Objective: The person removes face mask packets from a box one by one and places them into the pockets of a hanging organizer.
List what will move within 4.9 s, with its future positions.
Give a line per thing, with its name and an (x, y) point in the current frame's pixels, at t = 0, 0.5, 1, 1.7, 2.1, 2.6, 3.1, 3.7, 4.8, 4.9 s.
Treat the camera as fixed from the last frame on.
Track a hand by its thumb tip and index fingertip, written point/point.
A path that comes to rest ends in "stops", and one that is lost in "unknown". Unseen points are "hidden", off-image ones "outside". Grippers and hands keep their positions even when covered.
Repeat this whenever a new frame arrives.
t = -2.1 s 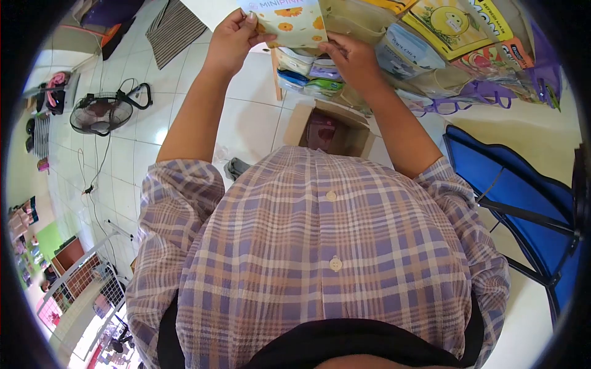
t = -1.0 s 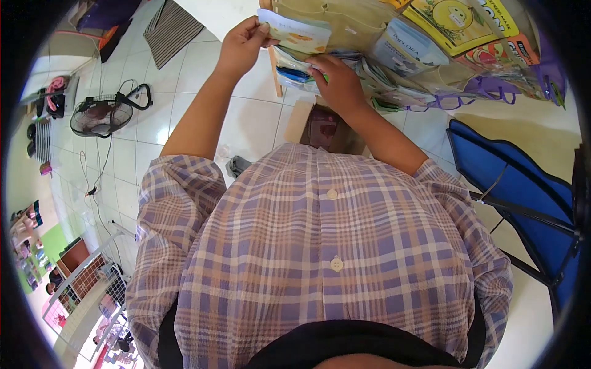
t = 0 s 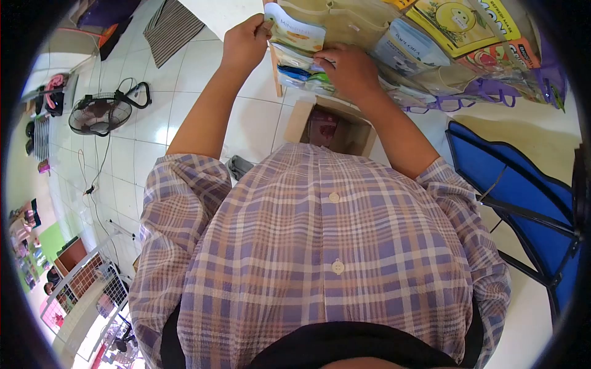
white mask packet with orange flowers: (295, 32) (301, 30) (296, 33) (297, 37) (298, 38) (298, 43) (305, 44) (304, 44) (308, 52) (308, 52)
left hand: (269, 23)/(269, 24) (272, 22)/(272, 20) (271, 25)/(272, 26) (271, 30)/(272, 27) (273, 33)/(270, 29) (277, 34)/(274, 28) (285, 38)/(295, 32) (291, 35)/(294, 30) (289, 49)/(298, 45) (291, 50)/(299, 46)
right hand: (318, 62)/(318, 58) (318, 52)/(327, 52) (315, 55)/(322, 53) (313, 56)/(324, 52) (316, 56)/(329, 55) (317, 50)/(323, 46) (320, 50)/(326, 46) (305, 73)/(304, 63) (304, 69)/(304, 69) (303, 69)/(303, 69)

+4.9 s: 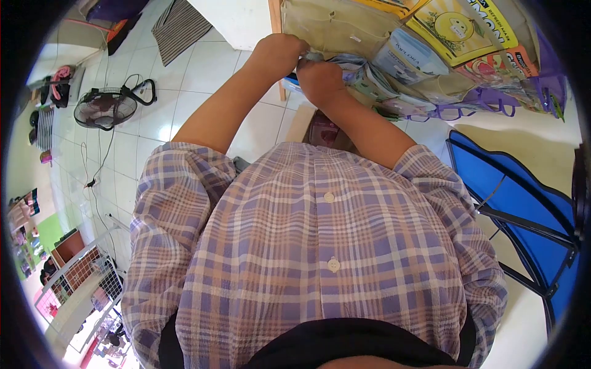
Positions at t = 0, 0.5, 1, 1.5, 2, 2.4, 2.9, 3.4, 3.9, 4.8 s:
white mask packet with orange flowers: (311, 56) (312, 58) (310, 58) (305, 60) (300, 59) (300, 59) (302, 60) (301, 62) (301, 59) (298, 57)
left hand: (294, 53)/(302, 50) (297, 54)/(300, 52) (293, 56)/(305, 47) (295, 61)/(303, 55) (278, 49)/(287, 48) (283, 53)/(289, 50) (282, 51)/(288, 51) (282, 52)/(286, 50) (284, 51)/(288, 50) (278, 47)/(282, 43)
right hand: (305, 72)/(305, 73) (307, 74)/(306, 74) (317, 84)/(319, 82) (307, 70)/(315, 64) (311, 67)/(311, 61) (314, 59)/(321, 59) (320, 59)/(318, 56) (320, 62)/(321, 59) (323, 56)/(322, 55) (311, 67)/(312, 60)

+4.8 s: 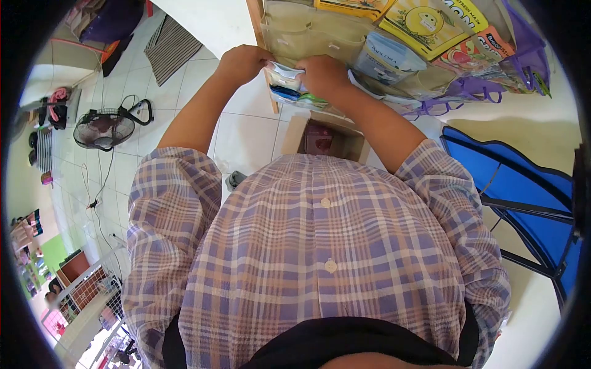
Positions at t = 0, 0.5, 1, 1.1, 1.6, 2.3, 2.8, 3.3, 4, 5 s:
white mask packet with orange flowers: (285, 70) (283, 67) (280, 70) (279, 71) (285, 69) (286, 34) stops
stack of pink pomegranate mask packets: (319, 140) (319, 140) (319, 140) (319, 140) (319, 140) (319, 140) (318, 141) (326, 149) (364, 116) (402, 98)
left hand: (267, 62)/(270, 57) (266, 59)/(268, 58) (272, 67)/(273, 64) (270, 68)/(269, 67) (260, 62)/(261, 60) (304, 157)/(304, 157) (314, 157)/(308, 160) (322, 162)/(315, 164) (331, 137)/(332, 128) (341, 156)/(376, 100)
right hand: (300, 78)/(300, 71) (298, 75)/(301, 70) (289, 76)/(291, 71) (289, 80)/(293, 77) (299, 74)/(299, 72) (323, 165)/(330, 159) (315, 154)/(320, 146) (319, 171)/(324, 159) (349, 139)/(345, 131) (380, 106)/(347, 93)

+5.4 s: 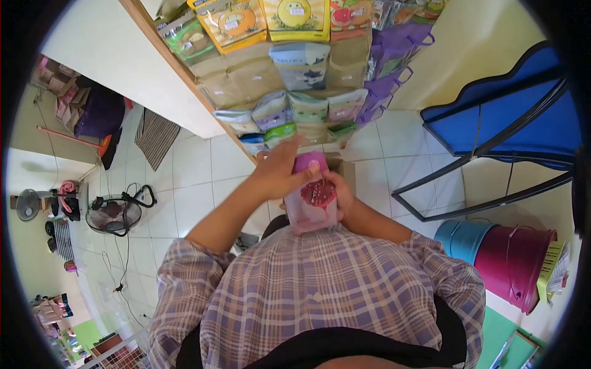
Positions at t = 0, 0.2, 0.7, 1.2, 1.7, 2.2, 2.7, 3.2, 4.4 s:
stack of pink pomegranate mask packets: (312, 194) (308, 192) (304, 176) (301, 184) (311, 175) (307, 125) (312, 121) (314, 133) (309, 128)
left hand: (319, 179)/(304, 148) (299, 163)/(301, 166) (296, 172)/(296, 164) (303, 182)/(297, 169) (301, 180)/(307, 179) (303, 134)/(307, 131) (298, 144)/(302, 137) (312, 155)/(308, 141) (293, 133)/(292, 131)
right hand: (324, 169)/(291, 178) (330, 167)/(290, 175) (323, 172)/(311, 170) (321, 174)/(316, 172) (318, 193)/(313, 184) (325, 133)/(326, 120) (327, 136)/(329, 127) (327, 146)/(329, 138) (333, 135)/(329, 128)

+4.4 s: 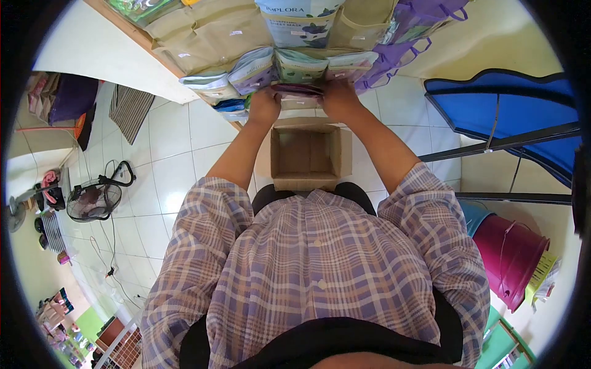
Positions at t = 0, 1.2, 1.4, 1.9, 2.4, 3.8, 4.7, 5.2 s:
stack of pink pomegranate mask packets: (298, 91) (298, 87) (295, 88) (299, 91) (308, 92) (303, 95) (305, 96) (306, 103)
left hand: (278, 96)/(277, 93) (280, 95)/(278, 88) (282, 96)/(275, 98) (283, 96)/(283, 92) (281, 99)/(281, 94) (287, 102)/(282, 99) (287, 94)/(288, 87) (294, 99)/(297, 95)
right hand: (323, 99)/(318, 91) (326, 95)/(325, 95) (327, 94)/(325, 94) (327, 96)/(327, 97) (326, 100)/(333, 95) (325, 101)/(334, 95) (326, 94)/(333, 90) (325, 95)/(328, 93)

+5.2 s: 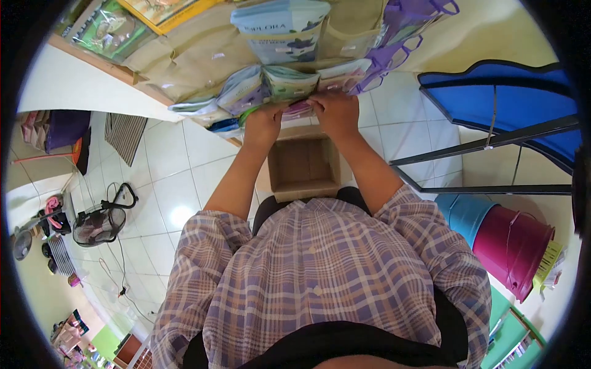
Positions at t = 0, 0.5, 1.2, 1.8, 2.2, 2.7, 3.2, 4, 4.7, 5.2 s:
stack of pink pomegranate mask packets: (296, 111) (294, 111) (276, 114) stops
green avocado mask packet: hidden hidden outside hidden (256, 72) (189, 44) (192, 46) (203, 55) (212, 72) (212, 74)
left hand: (283, 110)/(286, 106) (281, 110)/(280, 103) (244, 129)/(241, 120) (230, 159)/(228, 142) (235, 140)/(211, 95) (177, 66)/(182, 68) (178, 75)/(168, 86) (181, 81)/(170, 86) (182, 82)/(179, 71) (180, 83)/(179, 71)

